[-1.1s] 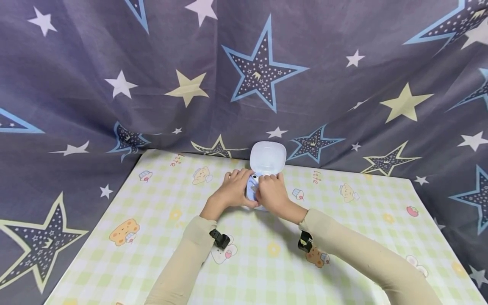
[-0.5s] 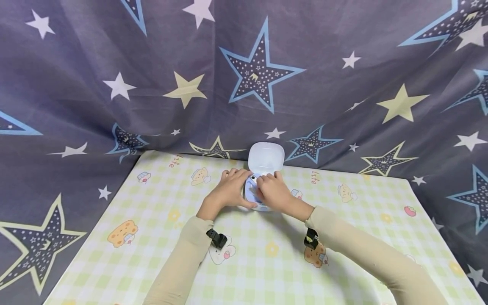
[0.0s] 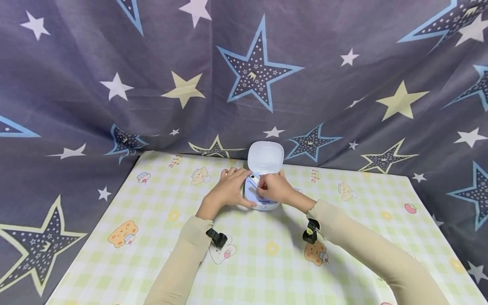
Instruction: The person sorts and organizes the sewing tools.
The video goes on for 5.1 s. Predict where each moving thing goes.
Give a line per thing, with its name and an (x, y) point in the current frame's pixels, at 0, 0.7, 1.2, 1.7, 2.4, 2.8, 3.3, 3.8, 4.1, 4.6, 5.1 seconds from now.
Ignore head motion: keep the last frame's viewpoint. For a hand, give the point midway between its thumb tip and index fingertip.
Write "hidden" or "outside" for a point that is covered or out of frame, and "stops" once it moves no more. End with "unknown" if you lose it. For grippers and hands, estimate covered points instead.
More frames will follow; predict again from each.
white thread snips with black cap: (256, 181) (256, 182) (257, 182) (258, 182) (269, 190) stops
left hand: (248, 188) (248, 188) (249, 188) (249, 188) (252, 173) (243, 156) (236, 150) (239, 155) (242, 154) (245, 153) (251, 158)
right hand: (253, 190) (252, 190) (251, 193) (254, 192) (261, 174) (282, 145) (286, 148) (282, 153) (279, 155) (275, 156) (275, 159)

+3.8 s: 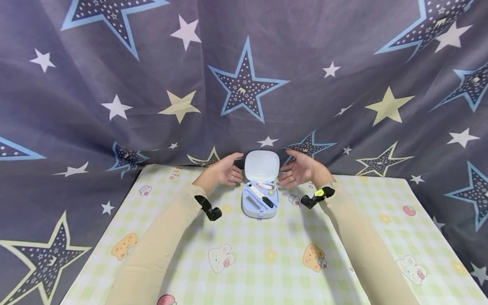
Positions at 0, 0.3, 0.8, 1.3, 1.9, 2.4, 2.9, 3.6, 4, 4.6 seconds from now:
light blue sewing kit case with white lid: (261, 185) (261, 185) (261, 185) (261, 188) (261, 194) (261, 194) stops
left hand: (236, 164) (239, 163) (241, 162) (247, 166) (250, 176) (246, 181) (248, 185) (248, 193) stops
right hand: (277, 160) (275, 162) (271, 163) (270, 167) (268, 175) (267, 183) (265, 187) (263, 194) stops

